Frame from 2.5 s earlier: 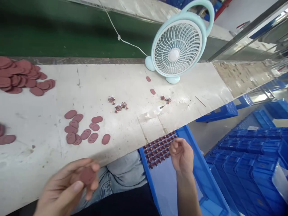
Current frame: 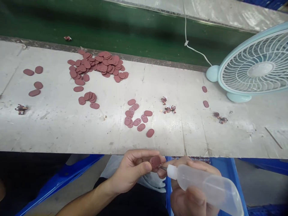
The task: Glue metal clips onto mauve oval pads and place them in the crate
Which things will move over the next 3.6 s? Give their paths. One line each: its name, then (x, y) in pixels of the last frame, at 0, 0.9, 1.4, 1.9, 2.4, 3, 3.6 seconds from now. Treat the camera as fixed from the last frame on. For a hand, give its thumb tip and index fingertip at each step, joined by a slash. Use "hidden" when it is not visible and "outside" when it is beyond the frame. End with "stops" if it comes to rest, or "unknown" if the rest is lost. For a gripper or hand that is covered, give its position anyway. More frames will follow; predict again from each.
clear glue bottle: (202, 186) (208, 133) stops
mauve oval pad: (155, 161) (151, 158) (136, 149) (133, 148) (139, 151) (145, 154) (145, 153)
metal clip: hidden (174, 109) (174, 107) (177, 127) (167, 148) (142, 153) (141, 151)
left hand: (152, 164)/(159, 153) (148, 161)/(154, 150) (132, 151)/(136, 143) (129, 150)/(134, 141) (137, 154)/(141, 143) (142, 158)/(144, 145) (142, 156)/(141, 157)
right hand: (197, 187)/(196, 164) (216, 137)/(204, 127) (176, 120)/(174, 112) (178, 126)/(175, 120) (176, 147)/(171, 138) (150, 157)/(147, 151) (148, 157)/(146, 150)

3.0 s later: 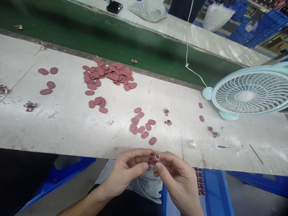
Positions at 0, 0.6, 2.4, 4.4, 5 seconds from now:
mauve oval pad: (152, 160) (152, 159) (198, 199) (172, 202) hidden
metal clip: (156, 158) (155, 157) (217, 205) (180, 205) hidden
mauve oval pad: (153, 141) (153, 141) (153, 141) (152, 148) hidden
left hand: (149, 164)/(151, 152) (149, 162)/(148, 163) (181, 119)/(180, 117) (146, 156)/(161, 159) (124, 147)/(130, 139)
right hand: (156, 164)/(154, 158) (155, 164)/(153, 157) (207, 200)/(198, 195) (174, 203)/(169, 199) (113, 59)/(115, 57)

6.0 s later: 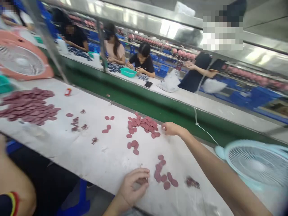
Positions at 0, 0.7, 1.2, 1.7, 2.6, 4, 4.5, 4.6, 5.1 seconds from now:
mauve oval pad: (142, 180) (142, 184) hidden hidden (142, 175) outside stops
handful of metal clips: (164, 128) (158, 129) (152, 123) (147, 117) hidden (201, 200) stops
left hand: (147, 184)/(150, 179) (139, 176)/(141, 171) (26, 128)/(28, 132) (103, 145)/(105, 138) (144, 180)/(143, 173) outside stops
right hand: (162, 132)/(162, 130) (154, 133)/(155, 130) (114, 103)/(115, 100) (144, 119)/(146, 117) (187, 180)/(183, 171) outside outside outside outside

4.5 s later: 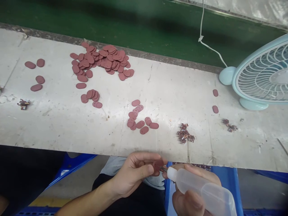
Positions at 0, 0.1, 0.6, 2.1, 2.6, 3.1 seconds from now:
clear glue bottle: (202, 191) (206, 193) (206, 196) (219, 140) stops
mauve oval pad: (158, 165) (158, 165) (157, 166) (150, 160) (157, 166) (159, 165)
metal clip: hidden hidden hidden (199, 164) (162, 166) (162, 163)
left hand: (155, 168)/(160, 157) (155, 168)/(160, 158) (154, 168)/(159, 158) (149, 163)/(151, 153) (155, 172)/(153, 162) (155, 171)/(154, 171)
right hand: (196, 190)/(190, 167) (199, 193)/(191, 169) (201, 202)/(192, 173) (198, 163)/(201, 160) (162, 173)/(161, 169) (163, 172)/(163, 169)

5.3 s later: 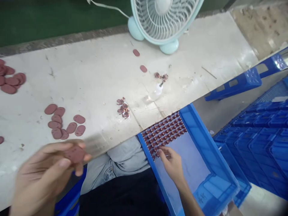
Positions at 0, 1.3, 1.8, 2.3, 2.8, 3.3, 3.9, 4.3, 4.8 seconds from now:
clear glue bottle: (154, 94) hidden hidden (135, 147) (154, 96) stops
mauve oval pad: hidden (89, 159) (88, 160) (90, 160) (81, 157) (78, 156) (74, 164) (79, 161) (82, 159)
metal clip: hidden hidden hidden hidden hidden (118, 118) (79, 163) (86, 156) (88, 154)

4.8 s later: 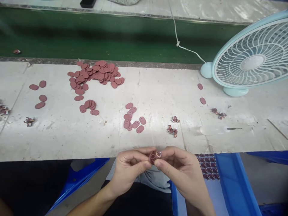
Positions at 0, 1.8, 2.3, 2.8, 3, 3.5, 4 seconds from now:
clear glue bottle: (212, 130) (212, 130) (212, 130) (212, 130) (212, 130) (211, 151) (199, 158)
mauve oval pad: (154, 157) (172, 196) (171, 191) (209, 196) hidden hidden hidden
metal clip: (157, 155) (172, 195) (172, 190) (209, 195) hidden hidden hidden
mauve oval pad: (140, 129) hidden hidden hidden (161, 169) (153, 160) (157, 158)
right hand: (154, 164)/(156, 159) (172, 196)/(172, 197) (173, 194)/(171, 192) (231, 172)/(215, 168) (226, 140)/(202, 131) (229, 147)/(204, 139) (210, 159)/(187, 148)

